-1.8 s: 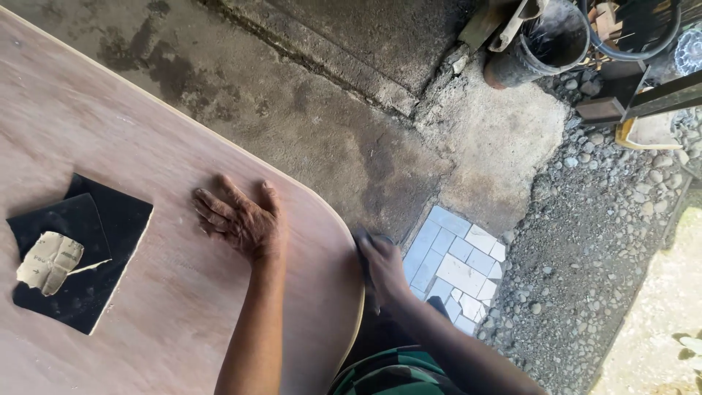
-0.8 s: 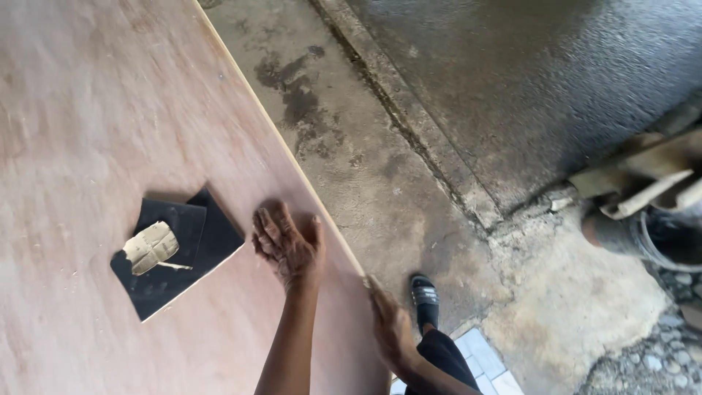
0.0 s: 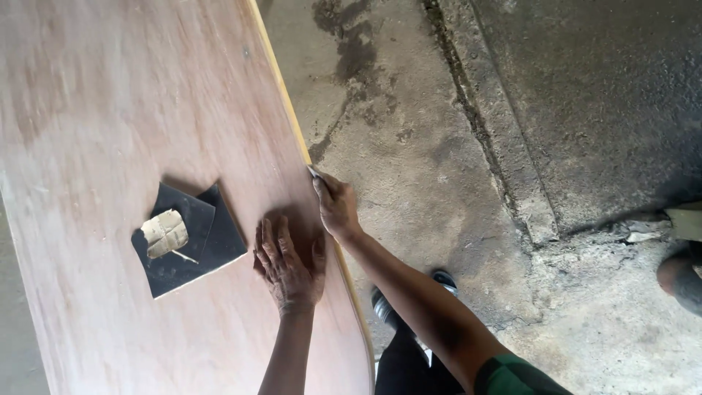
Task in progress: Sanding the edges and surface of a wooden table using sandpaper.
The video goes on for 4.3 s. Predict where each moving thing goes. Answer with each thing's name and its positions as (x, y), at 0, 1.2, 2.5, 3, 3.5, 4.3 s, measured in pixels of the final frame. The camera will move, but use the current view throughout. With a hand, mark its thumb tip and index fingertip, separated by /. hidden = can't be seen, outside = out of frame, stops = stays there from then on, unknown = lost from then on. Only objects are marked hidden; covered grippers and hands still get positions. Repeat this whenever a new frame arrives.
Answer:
small folded dark sandpaper piece: (315, 176) (349, 253) (317, 177) (307, 163) (292, 124) (316, 161)
left hand: (321, 238)/(280, 215) (319, 239)/(281, 216) (322, 247)/(279, 220) (322, 242)/(278, 215) (282, 154)/(250, 139) (263, 132)/(231, 129)
right hand: (317, 185)/(312, 179) (350, 250)/(342, 260) (320, 189)/(316, 170) (313, 171)/(302, 155) (302, 130)/(288, 108) (315, 158)/(311, 149)

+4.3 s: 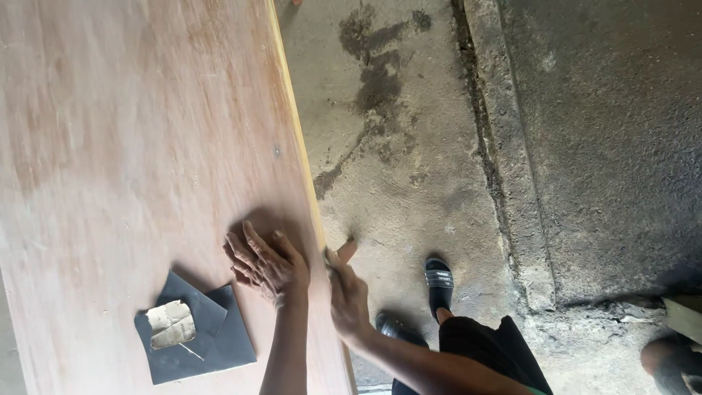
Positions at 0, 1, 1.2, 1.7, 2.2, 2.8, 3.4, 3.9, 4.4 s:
small folded dark sandpaper piece: (330, 261) (306, 222) (307, 207) (307, 217) (314, 217) (318, 152) (292, 84) (284, 51) (274, 11)
left hand: (278, 230)/(243, 221) (283, 231)/(241, 221) (283, 228)/(240, 219) (281, 233)/(242, 224) (280, 229)/(240, 219) (282, 211)/(236, 200) (253, 119)/(210, 116) (243, 89)/(197, 94) (243, 88)/(197, 91)
right hand: (330, 262)/(325, 243) (307, 232)/(303, 203) (311, 214)/(303, 190) (313, 220)/(300, 205) (315, 222)/(308, 196) (321, 153)/(313, 171) (295, 80)/(288, 77) (286, 45)/(279, 55) (275, 1)/(269, 17)

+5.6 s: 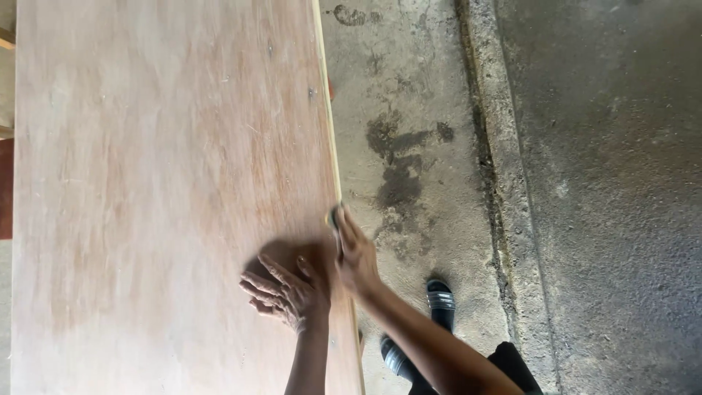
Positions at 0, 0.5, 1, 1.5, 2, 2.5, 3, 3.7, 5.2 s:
small folded dark sandpaper piece: (335, 223) (336, 239) (335, 236) (349, 309) (338, 258) (349, 228) (341, 209) (338, 157) (328, 98)
left hand: (301, 259)/(257, 256) (302, 259)/(256, 259) (302, 257)/(257, 258) (303, 257)/(257, 257) (300, 258)/(255, 259) (302, 254)/(257, 253) (303, 265)/(258, 262) (301, 168)/(259, 157) (283, 86)/(240, 81)
right hand: (352, 233)/(333, 208) (340, 243)/(333, 222) (351, 240)/(333, 219) (354, 323)/(346, 296) (364, 274)/(333, 246) (352, 230)/(340, 226) (345, 210)/(340, 202) (341, 156)/(334, 152) (331, 98)/(327, 86)

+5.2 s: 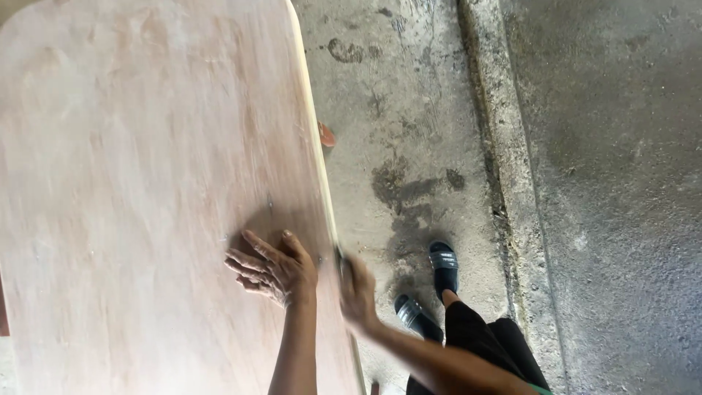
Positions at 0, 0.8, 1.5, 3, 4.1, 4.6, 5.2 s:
small folded dark sandpaper piece: (339, 260) (340, 239) (335, 215) (327, 148) (312, 59) (308, 47) (281, 21)
left hand: (288, 233)/(242, 234) (291, 234)/(244, 236) (290, 236)/(243, 237) (291, 235)/(246, 234) (293, 239)/(247, 236) (276, 151)/(232, 140) (256, 102)/(209, 97)
right hand: (342, 261)/(337, 243) (346, 238)/(336, 221) (340, 216)/(331, 202) (329, 145)/(321, 138) (312, 58)/(305, 69) (307, 45)/(302, 50) (297, 34)/(291, 1)

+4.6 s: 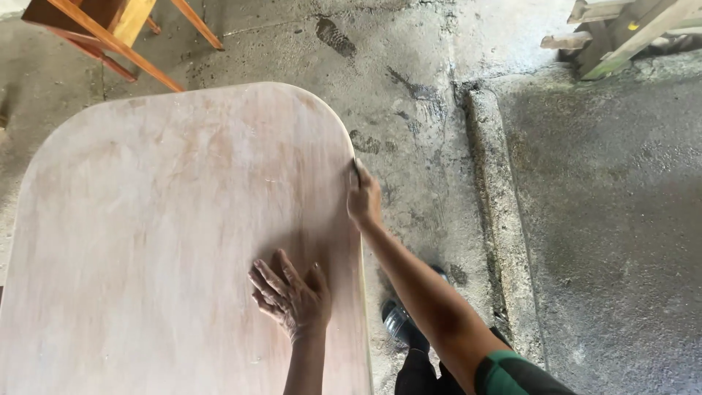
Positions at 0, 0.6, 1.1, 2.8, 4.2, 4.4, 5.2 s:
small folded dark sandpaper piece: (355, 171) (337, 151) (314, 114) (335, 109) (225, 88) (277, 78) (181, 100)
left hand: (316, 268)/(276, 253) (301, 216)/(259, 207) (288, 163)/(242, 165) (291, 149)/(245, 148) unknown
right hand: (356, 171)/(348, 171) (350, 164)/(348, 136) (321, 117)/(316, 124) (332, 109)/(329, 115) (230, 88)/(243, 92) (270, 81)/(273, 88) (193, 99)/(188, 100)

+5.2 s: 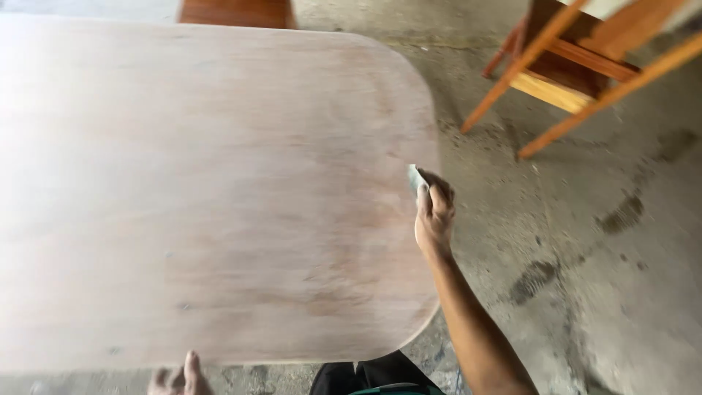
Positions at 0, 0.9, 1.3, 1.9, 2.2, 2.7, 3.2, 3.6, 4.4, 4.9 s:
small folded dark sandpaper piece: (418, 181) (269, 366) (236, 338) (262, 341) (195, 381) (274, 340) (271, 334) (247, 336) (306, 343) (286, 348)
right hand: (417, 194)/(419, 186) (261, 264)/(259, 256) (284, 222)/(276, 211) (282, 226)/(273, 215) (284, 222)/(275, 213) (288, 219)/(278, 211) (288, 215)/(278, 207) stops

